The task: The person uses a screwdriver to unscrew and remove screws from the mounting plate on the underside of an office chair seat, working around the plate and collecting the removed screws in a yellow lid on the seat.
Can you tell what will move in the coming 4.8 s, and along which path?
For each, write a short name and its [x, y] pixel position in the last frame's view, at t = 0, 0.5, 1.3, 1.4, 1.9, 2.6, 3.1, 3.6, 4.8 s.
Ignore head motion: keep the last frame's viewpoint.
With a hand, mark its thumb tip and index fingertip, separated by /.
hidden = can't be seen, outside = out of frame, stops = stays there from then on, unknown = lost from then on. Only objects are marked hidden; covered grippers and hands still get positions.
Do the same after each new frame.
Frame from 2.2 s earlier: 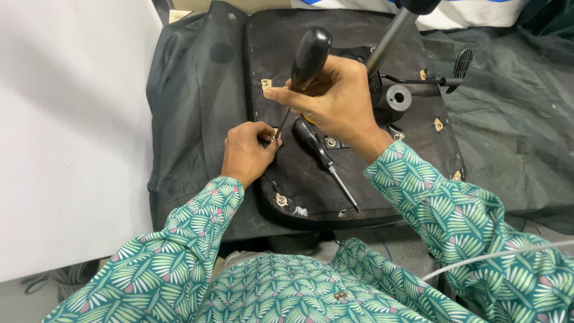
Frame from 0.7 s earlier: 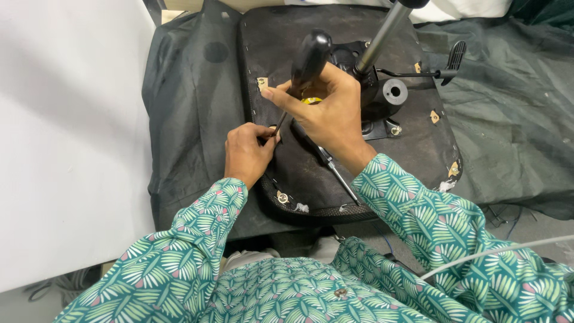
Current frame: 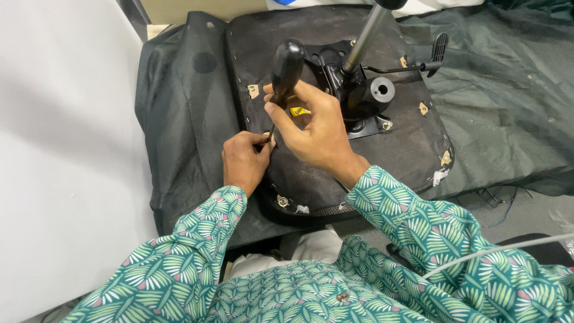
long screwdriver with black handle: [283, 87] [281, 91] [339, 84] [366, 72] [388, 86] [373, 76] [377, 78] [359, 67] [360, 72]
left hand: [273, 139]/[267, 135] [273, 140]/[268, 136] [272, 141]/[268, 135] [277, 141]/[275, 126] [322, 144]/[322, 132] [323, 145]/[318, 140] stops
right hand: [269, 109]/[267, 90] [261, 112]/[271, 91] [303, 90]/[316, 86] [334, 71]/[342, 70] [368, 90]/[385, 64] [356, 100]/[355, 74] [341, 94]/[352, 80] [337, 87]/[346, 75] [332, 94]/[343, 71]

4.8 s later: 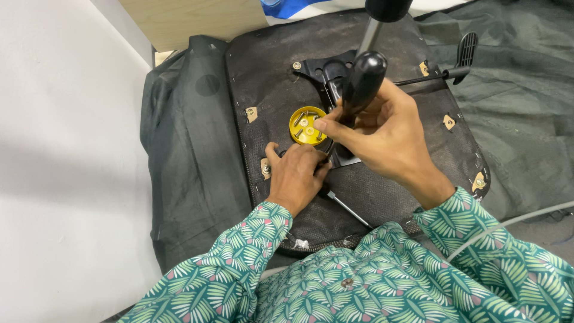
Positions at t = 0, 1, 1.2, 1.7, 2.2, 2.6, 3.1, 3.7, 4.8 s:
long screwdriver with black handle: [354, 102] [359, 90] [366, 92] [373, 98] [329, 54] [251, 45] [239, 45] [229, 50] [236, 62]
left hand: [329, 166]/[325, 164] [328, 166]/[324, 164] [327, 166]/[325, 165] [328, 165]/[324, 166] [284, 148]/[281, 146] [243, 122]/[229, 113] [239, 119]/[234, 120] [238, 115]/[233, 118] [244, 123]/[238, 126]
right hand: [325, 128]/[337, 102] [344, 120]/[342, 95] [343, 117]/[356, 95] [351, 109]/[351, 99] [309, 65]/[307, 53] [222, 54]/[238, 50] [213, 57]/[229, 55] [207, 64]/[219, 51] [223, 79]/[227, 63]

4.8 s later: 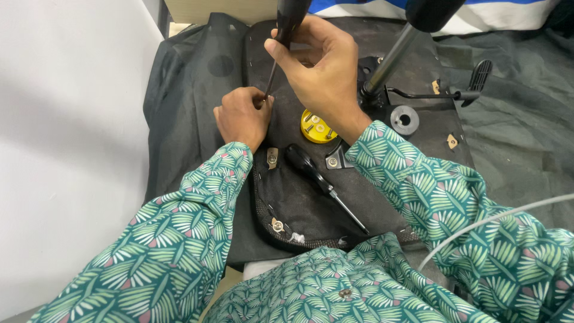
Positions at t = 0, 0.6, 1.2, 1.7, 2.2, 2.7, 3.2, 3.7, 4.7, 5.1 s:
long screwdriver with black handle: [285, 30] [373, 116] [540, 151] outside outside outside outside outside outside [566, 179]
left hand: [271, 99]/[264, 101] [319, 146]/[311, 149] [405, 178]/[392, 179] [472, 193]/[465, 190] [473, 196]/[470, 186] [480, 194]/[471, 190] [480, 195]/[472, 190] [482, 196]/[472, 193] [485, 208]/[477, 201] [484, 212]/[472, 208]
right hand: [270, 46]/[276, 30] [361, 130]/[363, 100] [521, 156]/[515, 148] outside outside [571, 154]/outside [571, 164]/outside [570, 167]/[566, 150] [540, 182]/[569, 199] [528, 195]/[542, 193]

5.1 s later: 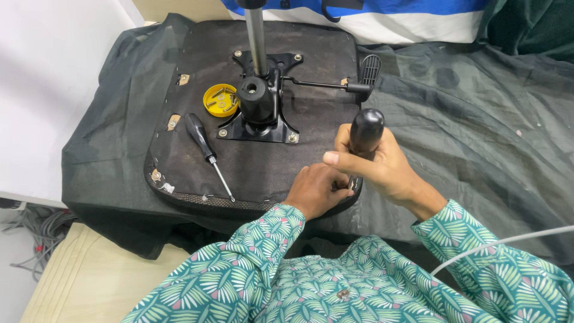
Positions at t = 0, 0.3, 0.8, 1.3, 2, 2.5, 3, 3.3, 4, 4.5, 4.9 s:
long screwdriver with black handle: [362, 145] [369, 130] [393, 143] [373, 77] [338, 69] [335, 71] [328, 61] [315, 68] [314, 66] [323, 61] [325, 63]
left hand: [351, 194]/[344, 191] [349, 192]/[344, 187] [350, 191]/[349, 185] [315, 146]/[310, 136] [303, 136]/[300, 132] [304, 140]/[301, 128] [305, 136]/[301, 131] [306, 135]/[301, 132] [308, 137]/[302, 136] [308, 137]/[302, 134] [307, 142]/[301, 132]
right hand: [329, 160]/[347, 159] [360, 152]/[346, 138] [359, 164]/[387, 152] [346, 78]/[350, 77] [318, 70]/[322, 61] [326, 77]/[339, 41] [314, 79]/[313, 55] [299, 87]/[300, 72] [276, 66]/[302, 95] [291, 50]/[311, 81] [293, 52]/[314, 84]

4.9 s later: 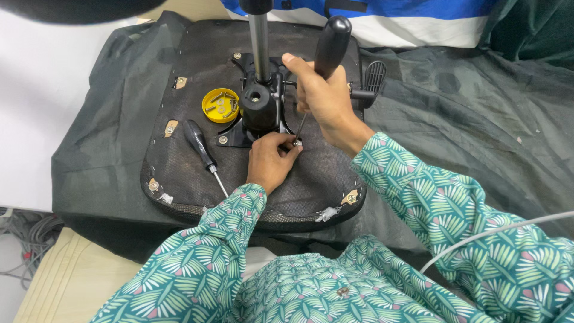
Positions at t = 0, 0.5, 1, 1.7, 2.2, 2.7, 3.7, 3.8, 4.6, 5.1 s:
long screwdriver with black handle: [322, 72] [344, 69] [313, 70] [311, 73] [311, 63] [313, 72] [320, 79] [320, 78] [314, 72] [312, 70]
right hand: [290, 59]/[311, 92] [323, 49]/[331, 81] [284, 59]/[300, 89] [280, 88]/[308, 100] [280, 71]/[303, 87] [279, 72]/[302, 93] [279, 65]/[305, 96] [280, 64]/[305, 95] [281, 61]/[306, 90] [282, 56]/[301, 90]

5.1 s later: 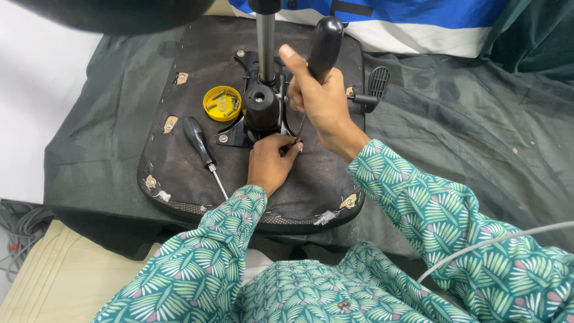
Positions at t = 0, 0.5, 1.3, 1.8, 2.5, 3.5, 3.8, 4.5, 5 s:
long screwdriver with black handle: [317, 72] [324, 79] [219, 85] [234, 58] [181, 69] [176, 57] [170, 56] [151, 49] [160, 32]
left hand: [302, 144]/[296, 142] [292, 145]/[289, 142] [214, 131]/[213, 126] [191, 138]/[186, 122] [172, 131]/[165, 118] [174, 132]/[173, 124] [173, 130]/[172, 126] [174, 133]/[174, 124] [176, 129]/[169, 126]
right hand: [288, 56]/[305, 91] [296, 51]/[306, 86] [188, 90]/[207, 84] [214, 59]/[222, 52] [162, 74]/[173, 62] [163, 63]/[172, 50] [158, 64]/[164, 51] [133, 61]/[148, 50] [141, 37]/[144, 23]

